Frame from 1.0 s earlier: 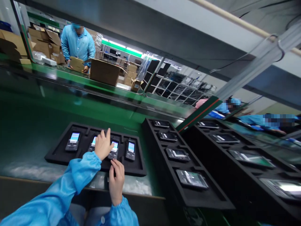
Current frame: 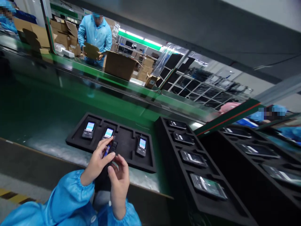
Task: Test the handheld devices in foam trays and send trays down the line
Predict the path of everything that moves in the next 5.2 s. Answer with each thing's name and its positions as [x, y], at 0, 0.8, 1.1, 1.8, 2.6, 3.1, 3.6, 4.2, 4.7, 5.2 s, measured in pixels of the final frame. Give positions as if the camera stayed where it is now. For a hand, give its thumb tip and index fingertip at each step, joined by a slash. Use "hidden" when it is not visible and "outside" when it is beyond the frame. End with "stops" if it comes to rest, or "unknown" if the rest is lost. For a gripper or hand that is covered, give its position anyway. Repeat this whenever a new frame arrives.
black handheld device: [111, 151] [111, 157] [111, 157] [112, 155] [126, 139] [125, 143] stops
black handheld device: [142, 146] [142, 146] [142, 146] [142, 146] [142, 145] [115, 157] [109, 160] [107, 158] [110, 158] [111, 155]
left hand: [114, 151]/[112, 137] [111, 164]/[110, 137] [110, 166]/[111, 139] [111, 159]/[112, 139] [131, 144]/[129, 131] [116, 140]/[115, 133] [110, 144]/[110, 137] [106, 143]/[106, 134] [111, 160]/[106, 136] [112, 167]/[112, 139]
right hand: [110, 167]/[115, 156] [106, 172]/[113, 154] [107, 171]/[114, 153] [113, 167]/[114, 153] [138, 148]/[148, 144] [116, 167]/[125, 155] [118, 169]/[117, 168] [109, 174]/[111, 154] [106, 172]/[115, 153] [111, 169]/[115, 153]

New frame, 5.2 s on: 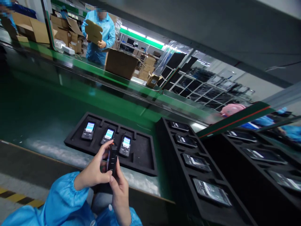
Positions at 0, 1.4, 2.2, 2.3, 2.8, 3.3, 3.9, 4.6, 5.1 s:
black handheld device: [112, 161] hidden [145, 153] [144, 152] [145, 157] stops
left hand: [113, 172]/[112, 141] [90, 137]/[85, 126] [88, 137]/[85, 127] [88, 137]/[84, 127] [86, 143]/[82, 134] [85, 145]/[81, 135] [84, 147]/[86, 142] stops

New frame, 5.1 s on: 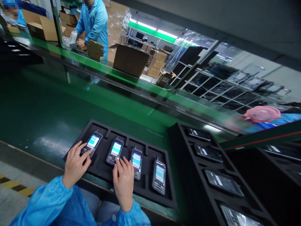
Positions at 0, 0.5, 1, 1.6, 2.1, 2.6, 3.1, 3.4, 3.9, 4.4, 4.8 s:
left hand: [87, 155]/[92, 150] [94, 150]/[94, 142] [98, 147]/[97, 139] [92, 148]/[90, 137] [94, 150]/[92, 139] [94, 150]/[95, 143] [93, 149]/[92, 138] [125, 170]/[128, 163] [136, 180]/[140, 173] stops
right hand: [116, 166]/[115, 158] [116, 166]/[115, 158] [119, 158]/[123, 148] [120, 153]/[121, 146] [122, 155]/[119, 149] [121, 153]/[119, 149] [147, 174]/[150, 165] [165, 184]/[168, 180] [162, 192]/[161, 184] stops

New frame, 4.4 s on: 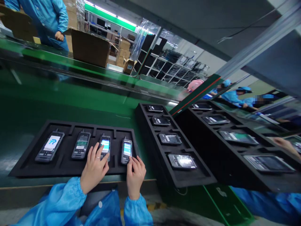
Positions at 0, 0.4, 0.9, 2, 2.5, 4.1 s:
black foam tray: [86, 149] [86, 149] [86, 149] [86, 149] [86, 149] [84, 156]
black handheld device: [81, 145] [81, 145] [81, 145] [81, 145] [81, 145] [74, 149]
black handheld device: [104, 148] [104, 148] [104, 148] [104, 148] [104, 148] [97, 157]
black handheld device: [127, 151] [127, 151] [127, 151] [127, 151] [127, 151] [122, 165]
left hand: [107, 160]/[110, 155] [106, 160]/[109, 154] [110, 152]/[108, 138] [107, 150]/[105, 140] [106, 152]/[108, 147] [24, 140]/[28, 138]
right hand: [130, 161]/[129, 157] [129, 161]/[129, 157] [128, 154]/[132, 147] [132, 154]/[129, 150] [132, 155]/[129, 150] [131, 163]/[129, 158]

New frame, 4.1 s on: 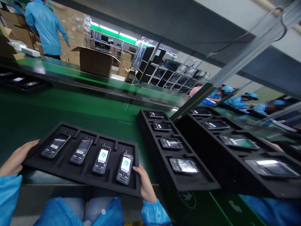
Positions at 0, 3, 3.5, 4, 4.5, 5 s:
black foam tray: [89, 158] [170, 132] stops
black handheld device: [81, 151] hidden [168, 124] stops
black handheld device: [102, 160] hidden [176, 140] stops
black handheld device: [125, 168] hidden hidden hidden [185, 167] [185, 167]
black foam tray: [20, 80] [50, 89] [90, 134] [98, 149] [96, 152] [89, 150]
black handheld device: hidden [30, 80] [57, 108] [61, 125] [62, 137] [71, 159]
left hand: [38, 142]/[40, 141] [73, 106]/[73, 102] [106, 178]/[115, 166] [88, 146]/[93, 142] [69, 133]/[64, 126] [77, 148]/[76, 138]

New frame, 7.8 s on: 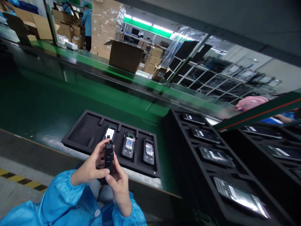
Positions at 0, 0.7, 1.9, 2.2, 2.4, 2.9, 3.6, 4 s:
black handheld device: [109, 159] [109, 162] [91, 124] [90, 125] [89, 126] [92, 128] stops
left hand: [110, 170]/[109, 139] [112, 161]/[107, 138] [94, 126]/[91, 114] [95, 125]/[91, 116] [93, 124]/[91, 116] [117, 199]/[125, 200] [121, 192]/[122, 196] [124, 194]/[122, 198]
right hand: [107, 174]/[111, 152] [112, 171]/[111, 153] unknown

